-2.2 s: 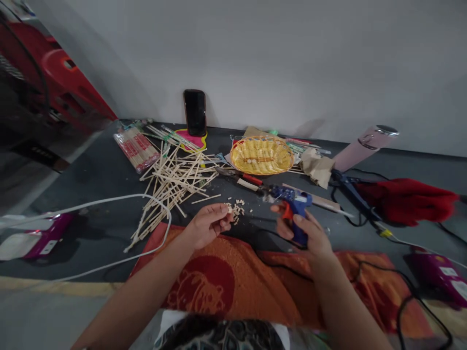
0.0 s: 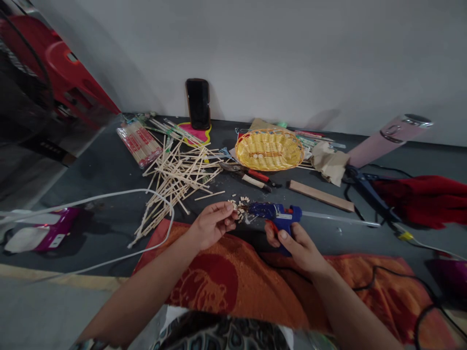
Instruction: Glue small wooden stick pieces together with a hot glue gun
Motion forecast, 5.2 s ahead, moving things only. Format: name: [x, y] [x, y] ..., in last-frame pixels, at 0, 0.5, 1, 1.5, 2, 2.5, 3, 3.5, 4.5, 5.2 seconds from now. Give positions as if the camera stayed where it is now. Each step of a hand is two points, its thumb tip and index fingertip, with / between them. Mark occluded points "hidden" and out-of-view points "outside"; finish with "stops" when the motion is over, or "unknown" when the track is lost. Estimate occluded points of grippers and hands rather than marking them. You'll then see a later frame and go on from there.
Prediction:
blue hot glue gun: [282, 217] [282, 217] [332, 198] [337, 201] [343, 204] stops
small glued wooden stick assembly: [234, 206] [236, 208] [235, 209] [236, 208] [232, 205] [235, 207] [242, 212] [243, 217] [243, 219] [241, 225]
left hand: [233, 208]/[233, 212] [236, 210]/[235, 215] [235, 211]/[234, 216] [234, 209]/[235, 214] [230, 207]/[232, 211] [233, 208]/[234, 214] [240, 213]/[241, 217] [243, 216]/[244, 221] stops
right hand: [280, 230]/[273, 238] [280, 231]/[271, 234] [337, 204]/[322, 206] [340, 205]/[343, 212] [251, 223]/[241, 221] [247, 217]/[241, 215] [255, 217]/[250, 217] [252, 220]/[248, 219] [251, 221]/[247, 223] [256, 226]/[255, 220]

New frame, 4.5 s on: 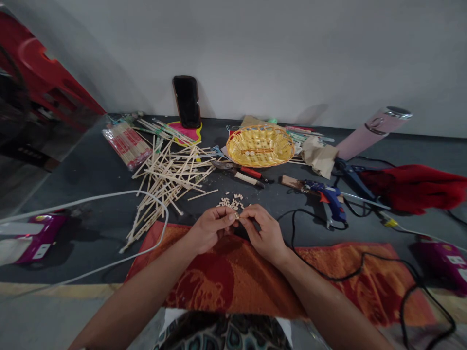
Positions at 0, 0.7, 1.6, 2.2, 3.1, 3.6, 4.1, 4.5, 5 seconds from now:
small glued wooden stick assembly: [236, 217] [234, 223] [238, 230] [239, 229] [239, 226] [236, 225] [225, 211] stops
left hand: [237, 216]/[238, 219] [234, 216]/[235, 220] [239, 229]/[236, 232] [239, 227]/[236, 232] [239, 226]/[235, 229] [236, 223]/[236, 227] [225, 212]/[226, 217] stops
right hand: [244, 218]/[240, 220] [248, 223]/[247, 217] [239, 236]/[235, 227] [240, 235]/[235, 226] [241, 233]/[237, 225] [246, 229]/[240, 218] [261, 210]/[271, 226] [322, 200]/[326, 193] unknown

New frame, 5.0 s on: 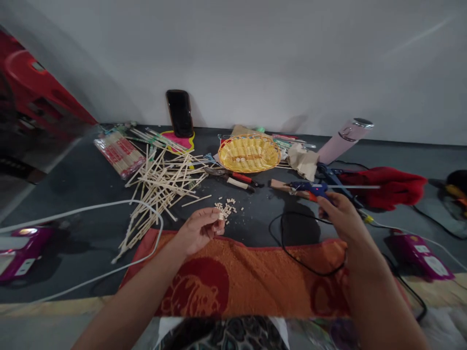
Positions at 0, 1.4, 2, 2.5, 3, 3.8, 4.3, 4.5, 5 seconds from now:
blue hot glue gun: hidden [264, 213] [265, 214] [265, 213] [265, 214] [264, 214] [315, 189] [316, 190] [312, 191]

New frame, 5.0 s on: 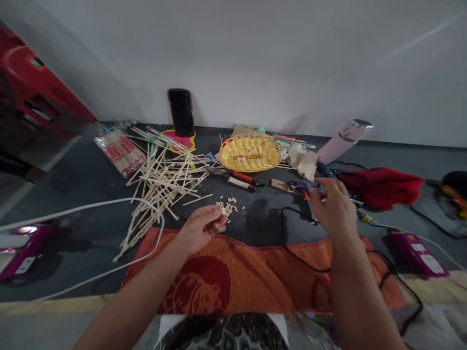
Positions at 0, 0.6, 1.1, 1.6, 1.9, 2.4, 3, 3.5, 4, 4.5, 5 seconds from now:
small glued wooden stick assembly: [223, 211] [220, 210] [209, 201] [215, 203] [225, 211] [229, 217] [230, 218] [230, 218] [228, 220] stops
left hand: [220, 211]/[222, 218] [218, 211]/[220, 215] [208, 203]/[208, 207] [212, 205]/[213, 210] [223, 211]/[224, 216] [229, 216]/[230, 220] [229, 216]/[229, 220] [230, 217]/[229, 220] [226, 219]/[228, 224] stops
right hand: [310, 189]/[313, 180] [258, 200]/[250, 198] [241, 210]/[235, 209] [231, 220]/[229, 220] [241, 213]/[239, 214] [237, 218]/[234, 218] [238, 220]/[235, 220] [238, 220]/[234, 220] [238, 222]/[233, 218] [236, 224]/[232, 225] [237, 225]/[233, 225]

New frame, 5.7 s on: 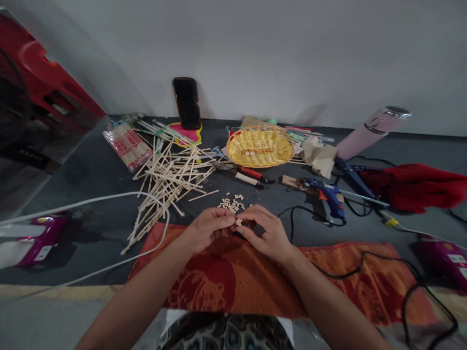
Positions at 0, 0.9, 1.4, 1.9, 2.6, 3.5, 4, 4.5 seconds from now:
blue hot glue gun: [329, 193] [329, 193] [329, 193] [330, 194] [286, 201] [275, 210] stops
small glued wooden stick assembly: [238, 222] [237, 223] [230, 212] [231, 212] [226, 207] stops
left hand: [236, 219]/[237, 223] [237, 221]/[235, 224] [228, 212]/[228, 217] [228, 212]/[228, 217] [224, 206]/[224, 211] stops
right hand: [239, 229]/[236, 220] [238, 232]/[235, 218] [300, 204]/[292, 199] [330, 199]/[328, 203] [281, 214]/[275, 207] [276, 224]/[267, 230] stops

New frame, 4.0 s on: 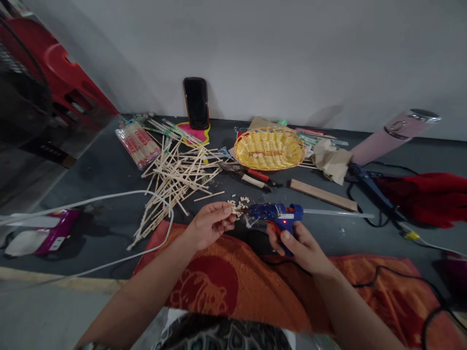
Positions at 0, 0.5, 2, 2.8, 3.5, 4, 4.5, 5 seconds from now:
blue hot glue gun: [283, 217] [283, 217] [361, 209] [353, 206] stops
small glued wooden stick assembly: [233, 209] [233, 208] [232, 206] [226, 203] [236, 210] [243, 219] stops
left hand: [231, 209]/[232, 213] [230, 208]/[231, 212] [229, 208]/[227, 213] [223, 203]/[224, 208] [235, 212]/[235, 216] [242, 219]/[242, 222] stops
right hand: [283, 231]/[274, 237] [282, 232]/[272, 236] [356, 207]/[350, 213] [248, 218]/[240, 215] [257, 214]/[252, 214] [252, 223]/[249, 223] [252, 227]/[245, 223] [253, 227]/[246, 222]

